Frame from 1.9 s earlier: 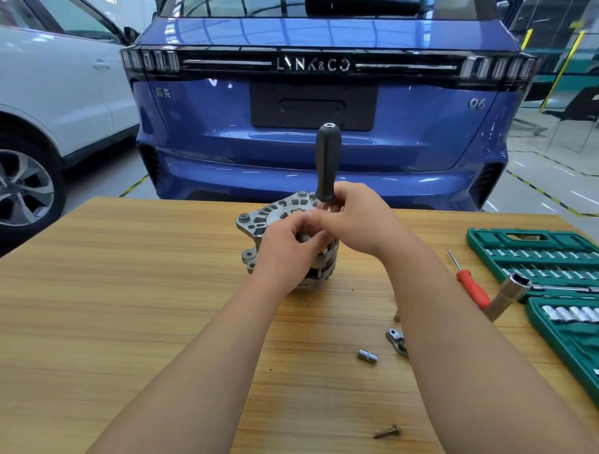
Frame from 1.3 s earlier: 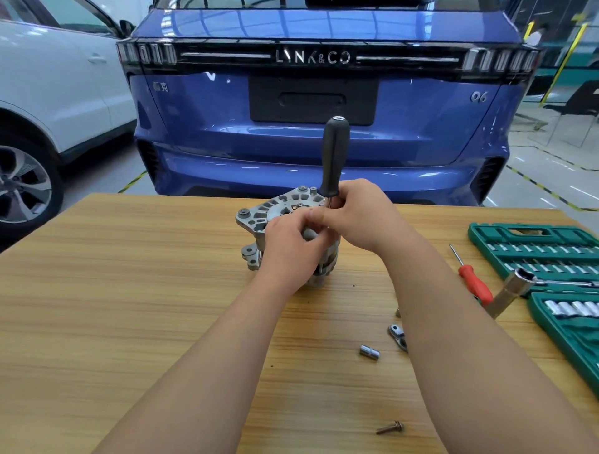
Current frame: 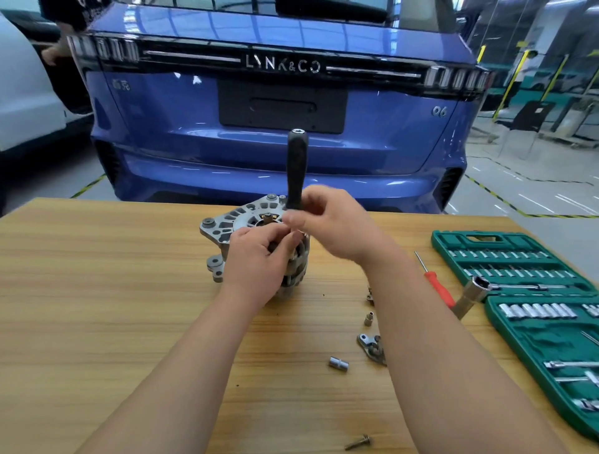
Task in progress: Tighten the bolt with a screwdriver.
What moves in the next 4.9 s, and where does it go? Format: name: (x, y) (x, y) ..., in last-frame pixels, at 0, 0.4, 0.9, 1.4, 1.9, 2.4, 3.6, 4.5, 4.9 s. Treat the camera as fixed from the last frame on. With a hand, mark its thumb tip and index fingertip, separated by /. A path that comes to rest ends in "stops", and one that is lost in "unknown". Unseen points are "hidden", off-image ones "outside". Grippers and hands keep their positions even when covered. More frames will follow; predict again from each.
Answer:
black-handled socket screwdriver: (295, 185) (294, 196) (285, 185) (287, 194) (289, 195) (297, 187) (287, 180) (295, 158) (295, 184)
left hand: (294, 229)/(302, 237) (305, 225)/(309, 218) (318, 227)/(304, 226) (301, 240)/(303, 234) (297, 230)/(288, 229) (297, 230)/(288, 232) (297, 234)/(286, 238) (297, 227)/(286, 234) (294, 230)/(285, 237)
right hand: (283, 212)/(284, 210) (279, 125)/(293, 155) (253, 141)/(280, 157) (265, 130)/(256, 143) (280, 126)/(295, 160) (284, 135)/(305, 164) (251, 154)/(276, 167) (262, 146)/(280, 171) (267, 135)/(294, 165)

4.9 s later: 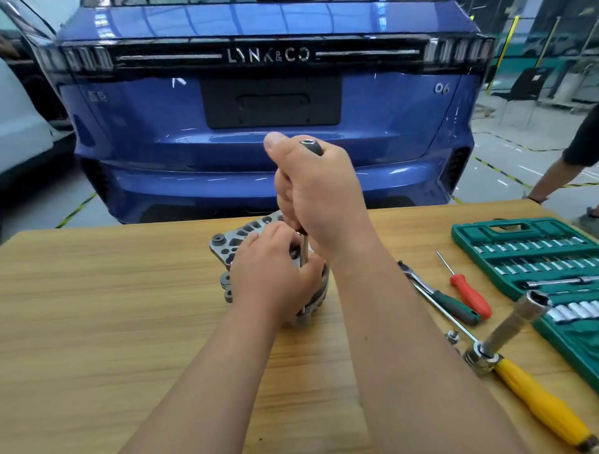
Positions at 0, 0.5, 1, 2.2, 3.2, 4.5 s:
black-handled socket screwdriver: (307, 206) (297, 201) (297, 210) (291, 207) (278, 218) (311, 205)
silver alternator: (274, 267) (275, 268) (278, 273) (285, 275) (286, 276) (275, 270)
left hand: (307, 252)/(298, 263) (308, 252)/(295, 264) (313, 256)/(295, 261) (312, 265)/(303, 259) (301, 312)/(281, 252) (310, 301)/(293, 259)
right hand: (267, 149)/(304, 182) (252, 172)/(283, 183) (265, 181)/(263, 189) (249, 167)/(284, 183) (232, 181)/(247, 192) (278, 165)/(307, 195)

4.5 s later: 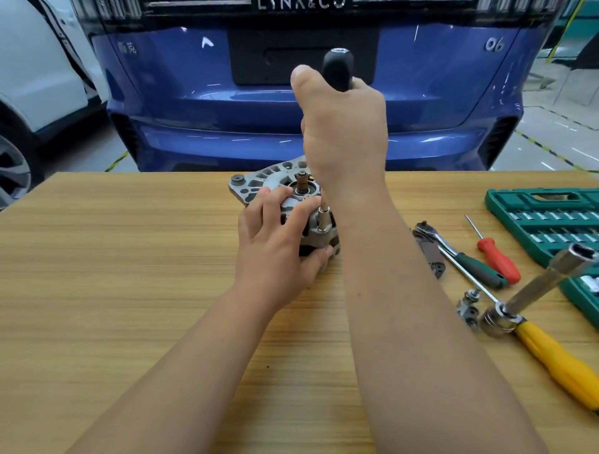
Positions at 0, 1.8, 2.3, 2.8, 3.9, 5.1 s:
black-handled socket screwdriver: (333, 131) (316, 153) (325, 130) (306, 146) (297, 141) (320, 140)
silver alternator: (292, 211) (297, 217) (299, 214) (299, 216) (293, 216) (295, 223)
left hand: (325, 245)/(311, 200) (319, 248)/(304, 262) (313, 248)/(306, 261) (315, 248)/(263, 220) (319, 247)/(265, 217) (323, 257)/(269, 227)
right hand: (301, 84)/(330, 116) (285, 94)/(325, 120) (291, 73)/(317, 112) (276, 92)/(299, 134) (261, 77)/(293, 128) (288, 69)/(316, 121)

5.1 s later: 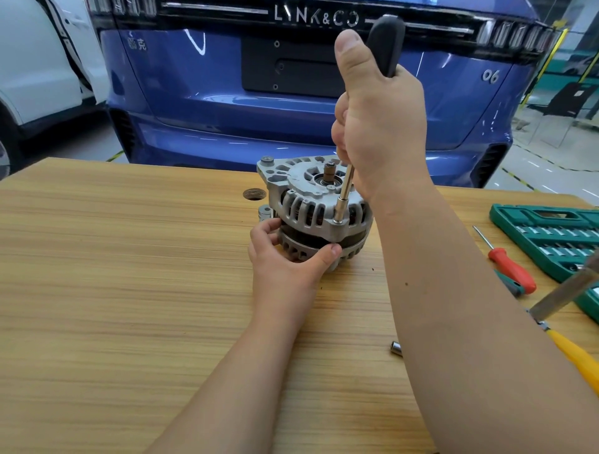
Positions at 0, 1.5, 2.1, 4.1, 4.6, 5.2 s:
black-handled socket screwdriver: (363, 117) (368, 123) (379, 116) (368, 115) (435, 110) (383, 104)
silver alternator: (318, 212) (314, 207) (311, 209) (312, 208) (334, 201) (330, 213)
left hand: (346, 249)/(289, 215) (347, 246)/(294, 224) (350, 246)/(292, 227) (348, 246)/(297, 226) (286, 238)/(253, 199) (337, 243)/(281, 199)
right hand: (339, 39)/(363, 95) (343, 39)/(364, 95) (345, 98)/(363, 148) (335, 25)/(359, 68) (424, 22)/(443, 57) outside/(394, 45)

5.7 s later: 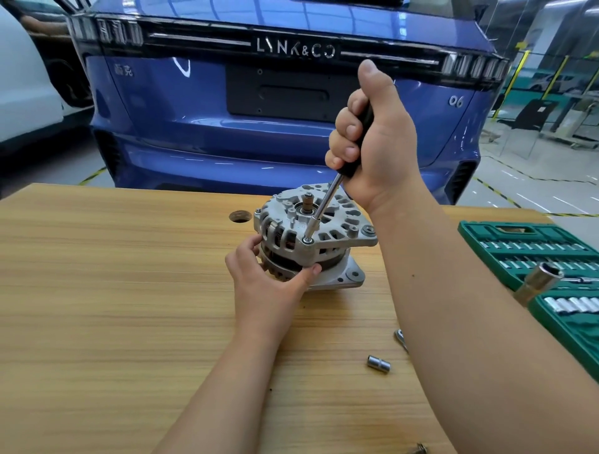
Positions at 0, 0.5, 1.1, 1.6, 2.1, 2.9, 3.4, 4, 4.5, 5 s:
silver alternator: (309, 237) (316, 233) (322, 240) stops
left hand: (320, 271)/(266, 233) (321, 222)/(293, 207) (345, 218)/(330, 220) (338, 215)/(344, 211) (342, 212)/(344, 205) (336, 210)/(345, 213) (340, 210)/(344, 208) (338, 209)/(344, 203) (343, 214)/(349, 215) (343, 207)/(347, 212)
right hand: (358, 71)/(361, 115) (326, 120)/(323, 118) (317, 192)/(333, 203) (325, 191)/(325, 195) (318, 195)/(337, 206) (328, 191)/(327, 196) (320, 190)/(331, 198) (316, 192)/(330, 199) (323, 194)/(329, 203) (325, 188)/(328, 188)

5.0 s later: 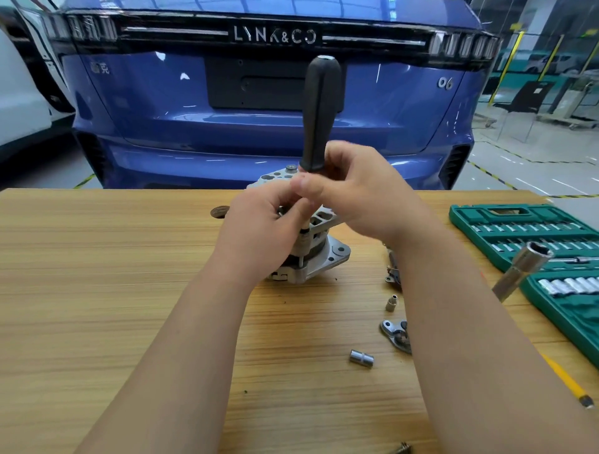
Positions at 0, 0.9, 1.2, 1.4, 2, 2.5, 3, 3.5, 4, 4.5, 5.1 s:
black-handled socket screwdriver: (314, 143) (315, 140) (317, 144) (304, 146) (312, 144) (317, 147) (311, 145) (303, 146) (311, 143) (323, 148) (327, 145)
silver alternator: (295, 229) (292, 220) (295, 219) (290, 222) (289, 219) (285, 216) (282, 218) (281, 219) (283, 218) (282, 220) (287, 219)
left hand: (314, 194)/(320, 200) (313, 199)/(306, 216) (313, 199)/(314, 213) (311, 200)/(306, 219) (309, 200)/(309, 215) (312, 198)/(310, 213) (304, 194)/(303, 215) (304, 194)/(298, 217) (316, 188)/(306, 216) (316, 203)/(302, 225) (341, 203)/(314, 221)
right hand: (290, 173)/(296, 174) (264, 64)/(298, 91) (283, 68)/(285, 98) (264, 72)/(291, 96) (260, 78)/(297, 101) (278, 92)/(275, 101) (277, 65)/(303, 100) (265, 72)/(296, 105) (287, 80)/(288, 101) (304, 81)/(325, 110) (309, 68)/(322, 95)

